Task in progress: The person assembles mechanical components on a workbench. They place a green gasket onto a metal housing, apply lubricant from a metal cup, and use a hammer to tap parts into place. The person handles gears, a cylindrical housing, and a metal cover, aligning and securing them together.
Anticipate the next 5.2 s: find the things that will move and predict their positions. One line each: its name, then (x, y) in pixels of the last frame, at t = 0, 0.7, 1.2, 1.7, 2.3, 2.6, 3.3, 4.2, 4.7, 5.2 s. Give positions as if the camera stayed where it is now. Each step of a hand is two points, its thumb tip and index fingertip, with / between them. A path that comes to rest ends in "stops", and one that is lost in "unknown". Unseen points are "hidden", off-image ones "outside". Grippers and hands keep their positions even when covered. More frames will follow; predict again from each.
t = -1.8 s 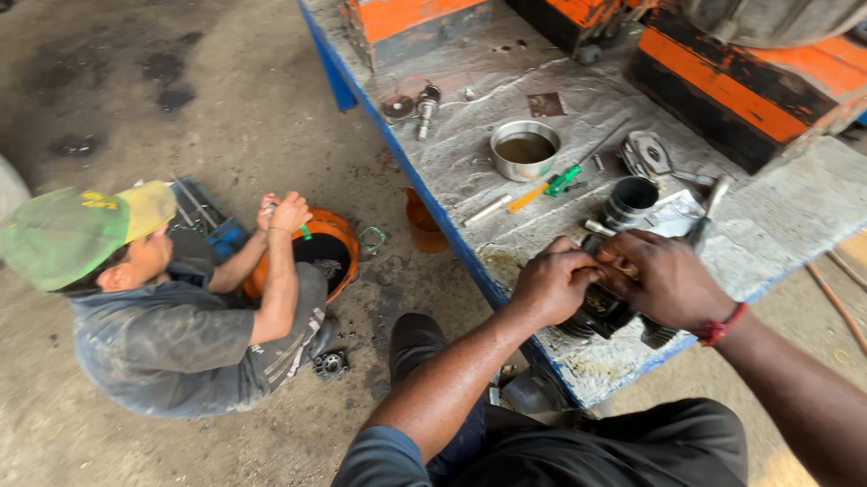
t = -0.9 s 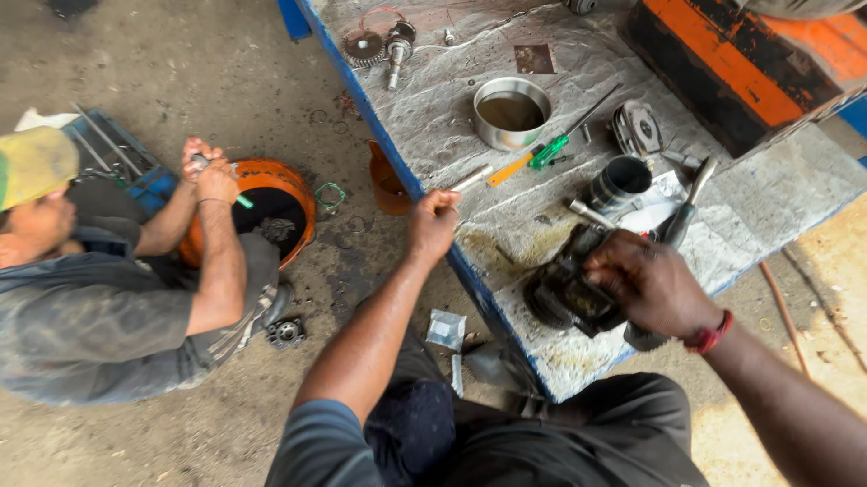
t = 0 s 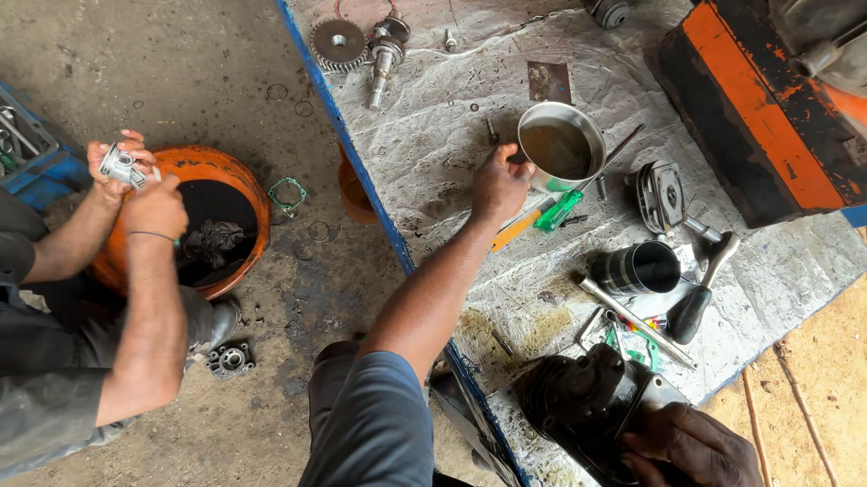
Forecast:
black metal housing with gear and cover plate: (596, 406) (605, 397) (660, 428) (697, 482) (697, 456) (651, 438) (642, 411) hidden hidden hidden
small steel bolt: hidden (459, 175) (459, 175) (459, 175) (459, 175) hidden hidden hidden (654, 470) (603, 441)
left hand: (529, 165)/(513, 149) (430, 118)/(430, 114) (445, 167)/(441, 163) (445, 176)/(438, 170) (458, 176)/(453, 167) (457, 180)/(457, 173) (477, 176)/(479, 167) (654, 484)/outside outside (620, 449)/(627, 446)
right hand: (627, 460)/(635, 438) (625, 475)/(644, 442) (633, 471)/(646, 440) (638, 484)/(647, 461) (620, 478)/(654, 452) (607, 460)/(622, 430) (605, 408)/(623, 388) outside outside outside/(688, 479)

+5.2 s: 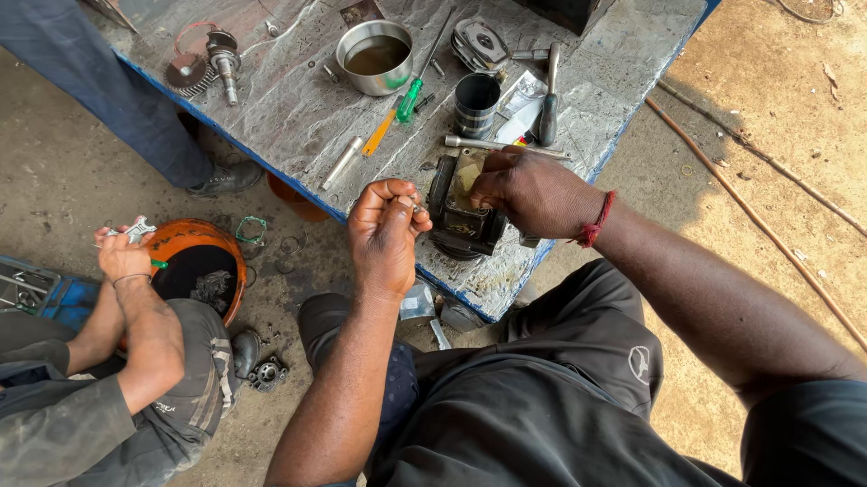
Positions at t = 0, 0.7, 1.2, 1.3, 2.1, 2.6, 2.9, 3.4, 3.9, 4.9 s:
small steel bolt: (413, 206) (421, 217) (443, 195) (447, 193) (455, 189) (475, 141) (481, 144) (480, 150) hidden hidden
left hand: (408, 197)/(408, 191) (413, 210)/(413, 203) (429, 196)/(435, 186) (429, 194)/(436, 185) (452, 191)/(458, 183) (473, 148)/(476, 126) (472, 142)/(472, 133) (476, 154)/(471, 145) (468, 149)/(469, 144) (474, 155)/(471, 130)
right hand: (487, 209)/(477, 202) (466, 234)/(490, 197) (460, 208)/(465, 194) (468, 200)/(471, 189) (470, 205)/(481, 190) (478, 141)/(492, 136) (498, 156)/(500, 148) (489, 158)/(506, 155) (548, 113)/(553, 134) (576, 220)/(562, 220)

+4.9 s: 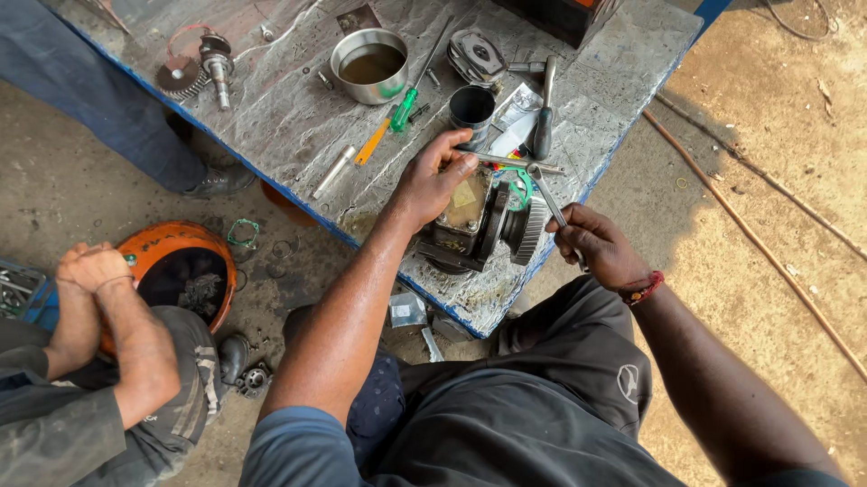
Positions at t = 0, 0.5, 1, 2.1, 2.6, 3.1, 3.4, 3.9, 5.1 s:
black metal housing with gear and cover plate: (467, 221) (379, 249) (356, 246) (397, 272) (404, 267) (396, 259) (395, 266) (387, 276) (415, 253)
silver ring wrench: (557, 214) (527, 151) (512, 212) (472, 231) (480, 238) (480, 233) (480, 240) (468, 245) (476, 163)
left hand: (468, 164)/(466, 139) (458, 160)/(459, 134) (463, 158)/(452, 135) (477, 167)/(465, 151) (483, 173)/(468, 159) (478, 175)/(458, 164) (476, 166)/(486, 159) (473, 169)/(465, 174) (456, 210)/(445, 206)
right hand: (569, 233)/(555, 231) (550, 162)/(548, 180) (533, 215)/(538, 230) (468, 247)/(469, 218) (480, 241)/(485, 215) (486, 245)/(471, 224) (486, 246)/(463, 218) (476, 241)/(482, 218) (480, 178)/(485, 163)

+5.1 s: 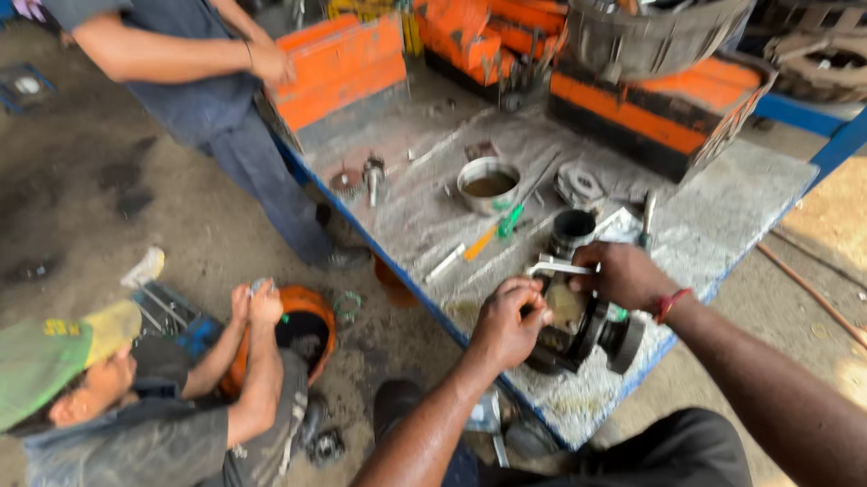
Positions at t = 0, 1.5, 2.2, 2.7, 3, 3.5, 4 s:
black metal housing with gear and cover plate: (569, 325) (558, 310) (563, 318) (556, 317) (553, 336) (559, 318) (566, 329)
silver ring wrench: (569, 269) (573, 258) (561, 250) (581, 314) (592, 285) (606, 249) (616, 303)
left hand: (548, 308)/(538, 303) (559, 320)/(539, 287) (573, 347)/(551, 269) (576, 337)/(546, 263) (571, 341)/(538, 277) (582, 344)/(535, 281) (583, 349)/(535, 287)
right hand: (572, 282)/(577, 270) (585, 249)/(601, 259) (554, 244)/(567, 238) (630, 385)/(617, 363) (438, 286)/(436, 266) (621, 242)/(624, 218) (652, 336)/(677, 309)

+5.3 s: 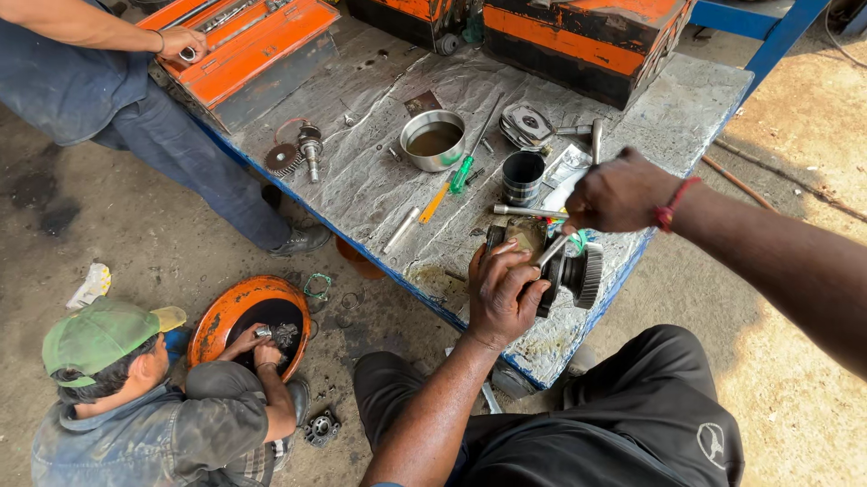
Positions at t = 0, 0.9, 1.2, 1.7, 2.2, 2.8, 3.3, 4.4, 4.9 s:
black metal housing with gear and cover plate: (534, 262) (529, 266) (533, 263) (517, 253) (550, 263) (568, 264) (561, 264) (540, 262) (541, 260)
silver ring wrench: (555, 246) (516, 292) (505, 258) (493, 218) (562, 189) (582, 192) (596, 195) (538, 211) (561, 194)
left hand: (549, 282)/(532, 271) (487, 289)/(498, 261) (561, 311)/(497, 265) (554, 288)/(490, 221) (575, 272)/(550, 222) (597, 276)/(562, 222) (582, 275)/(559, 226) (577, 276)/(525, 261) (574, 275)/(525, 258)
right hand: (563, 230)/(589, 225) (446, 389)/(444, 359) (397, 263)/(411, 248) (428, 170)/(441, 175) (495, 102)/(509, 107) (472, 141)/(486, 146) (623, 152)/(621, 149) (479, 169)/(462, 162) (554, 170)/(550, 164)

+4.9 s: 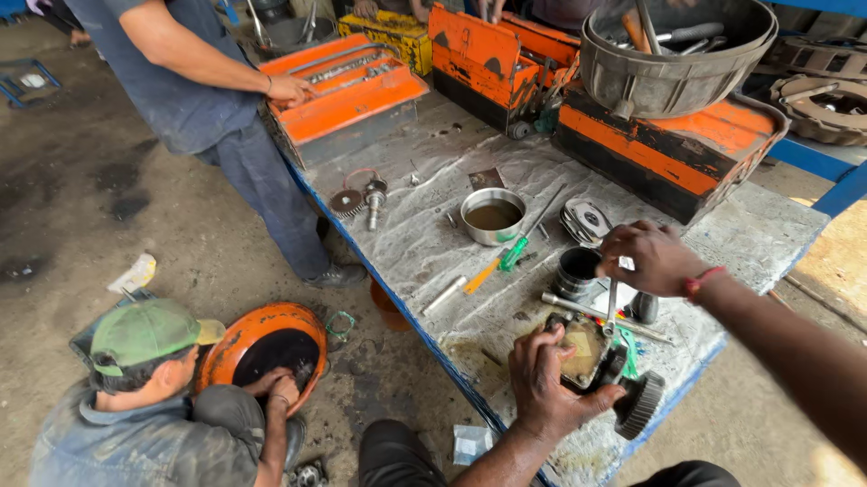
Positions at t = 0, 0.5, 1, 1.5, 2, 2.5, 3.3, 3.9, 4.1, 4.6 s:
black metal housing with gear and cover plate: (587, 363) (585, 359) (581, 358) (576, 350) (579, 351) (577, 356) (578, 341) stops
silver ring wrench: (612, 295) (613, 299) (642, 309) (572, 311) (580, 316) (539, 376) (567, 256) (578, 286) (586, 283) (591, 301)
left hand: (621, 388)/(569, 355) (617, 387)/(564, 356) (612, 397)/(555, 325) (596, 399)/(523, 315) (601, 395)/(547, 337) (600, 395)/(519, 328) (573, 383)/(522, 319) (596, 364)/(551, 305) (599, 362)/(549, 302) (596, 361)/(542, 289)
right hand: (610, 269)/(606, 262) (611, 306)/(607, 271) (650, 297)/(661, 292) (582, 302)/(597, 300) (593, 307)/(612, 301) outside/(518, 470) (552, 182)/(557, 185) (626, 214)/(626, 224) (607, 238)/(625, 245) (616, 286)/(647, 282)

